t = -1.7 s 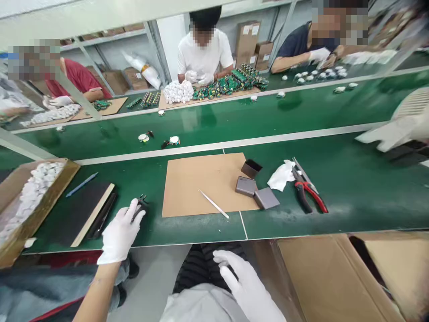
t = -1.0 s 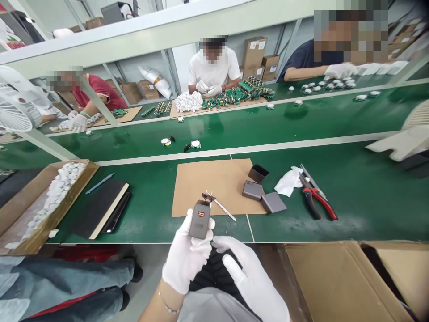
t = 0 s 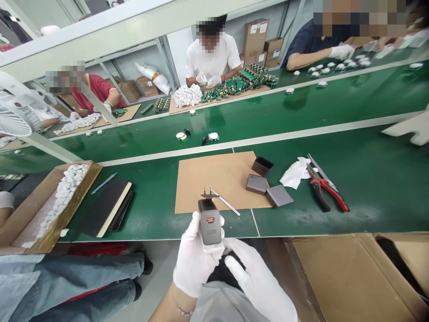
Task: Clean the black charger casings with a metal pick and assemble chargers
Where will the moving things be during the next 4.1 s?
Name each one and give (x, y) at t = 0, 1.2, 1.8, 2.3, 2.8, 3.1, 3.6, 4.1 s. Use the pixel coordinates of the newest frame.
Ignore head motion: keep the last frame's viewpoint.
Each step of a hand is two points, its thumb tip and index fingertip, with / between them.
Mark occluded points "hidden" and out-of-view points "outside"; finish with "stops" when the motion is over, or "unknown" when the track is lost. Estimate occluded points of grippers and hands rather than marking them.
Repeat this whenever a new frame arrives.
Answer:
dark gray charger with plug and wires: (210, 224) (227, 241) (194, 224) (194, 224) (196, 225) (196, 225) (194, 225) (191, 225)
metal tweezer pick: (225, 202) (225, 202) (212, 198) (205, 212) (205, 212) (204, 212) (205, 214) hidden
left hand: (201, 209)/(214, 219) (224, 237)/(222, 208) (202, 223)/(193, 208) (199, 219)/(193, 207) (201, 221)/(196, 210) (201, 220)/(196, 209) (200, 220)/(196, 211) (189, 208)/(193, 209)
right hand: (226, 258)/(217, 245) (218, 255)/(232, 243) (212, 199)/(211, 200) (212, 211)/(213, 216) (215, 212)/(216, 218) (211, 212)/(212, 217) (212, 214)/(211, 217) (215, 197)/(213, 187)

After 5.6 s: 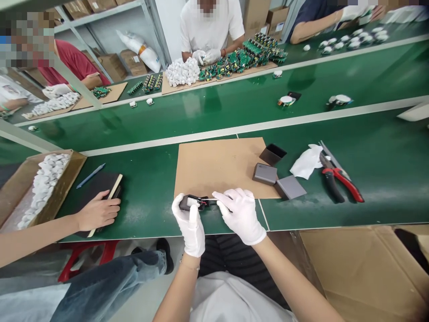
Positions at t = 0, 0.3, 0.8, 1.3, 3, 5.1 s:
metal tweezer pick: (212, 199) (212, 199) (210, 199) (213, 199) (248, 179) (248, 179)
right hand: (220, 199)/(213, 194) (219, 199)/(214, 195) (217, 200)/(211, 198) (220, 200)/(216, 200) (224, 203)/(224, 214) (243, 202)/(243, 169)

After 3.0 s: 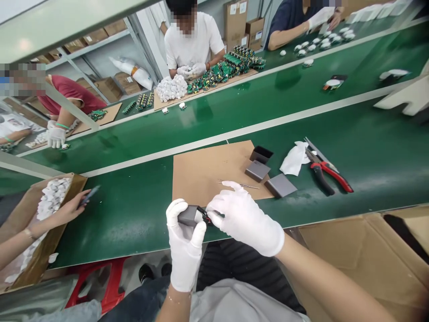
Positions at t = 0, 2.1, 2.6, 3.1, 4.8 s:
dark gray charger with plug and wires: (193, 216) hidden (300, 97) (207, 114) (278, 45)
right hand: (216, 209)/(217, 219) (233, 206)/(230, 174) (226, 152)/(225, 146) (209, 162)/(212, 159) (253, 191)/(239, 178)

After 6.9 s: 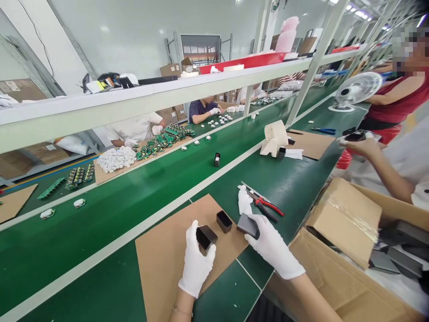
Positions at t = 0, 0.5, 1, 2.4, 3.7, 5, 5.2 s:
metal tweezer pick: (193, 236) (193, 236) (193, 236) (193, 236) (188, 210) (186, 214) (188, 209)
black charger casing: (206, 237) (208, 230) (198, 225) (155, 239) stops
black charger casing: (224, 221) (224, 221) (200, 222) (160, 229) stops
black charger casing: (248, 225) (227, 224) (211, 225) (175, 219) (172, 225) stops
left hand: (207, 244)/(196, 223) (205, 240)/(202, 222) (198, 235)/(193, 221) (162, 240)/(145, 226) (144, 238)/(145, 231) stops
right hand: (250, 233)/(247, 216) (227, 232)/(218, 207) (210, 232)/(202, 211) (182, 224)/(170, 208) (188, 206)/(188, 215) (185, 213)/(191, 220) (188, 206)/(186, 210)

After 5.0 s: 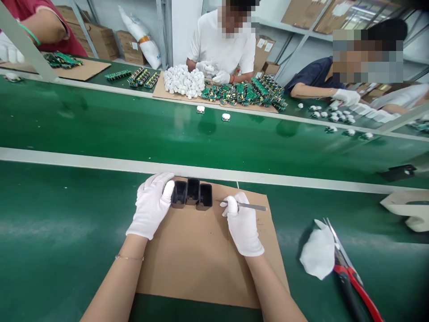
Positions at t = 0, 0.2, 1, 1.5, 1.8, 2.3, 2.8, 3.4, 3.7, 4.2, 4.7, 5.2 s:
metal tweezer pick: (244, 205) (255, 204) (248, 215) (244, 215) (244, 215) (241, 217) (247, 216) (242, 217) (243, 216) (245, 214) (247, 215) (242, 218)
right hand: (230, 195)/(229, 207) (242, 191)/(231, 191) (228, 195)/(233, 210) (224, 197)/(228, 210) (225, 198)/(228, 210) (224, 198)/(227, 212) (229, 196)/(230, 210) (224, 199)/(228, 210) (224, 199)/(229, 212) (229, 196)/(231, 211) (227, 198)/(230, 209) (225, 199)/(228, 212)

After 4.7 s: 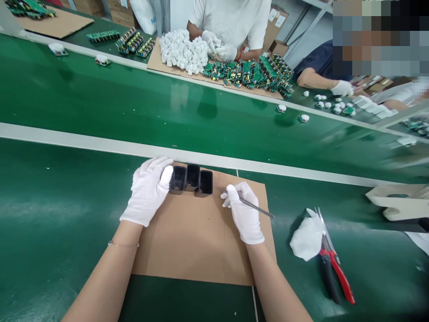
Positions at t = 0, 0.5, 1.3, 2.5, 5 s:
metal tweezer pick: (249, 203) (243, 206) (253, 203) (253, 202) (275, 204)
right hand: (228, 186)/(230, 196) (226, 187)/(227, 199) (231, 185)/(233, 198) (230, 191)/(233, 205) (275, 188)/(254, 203)

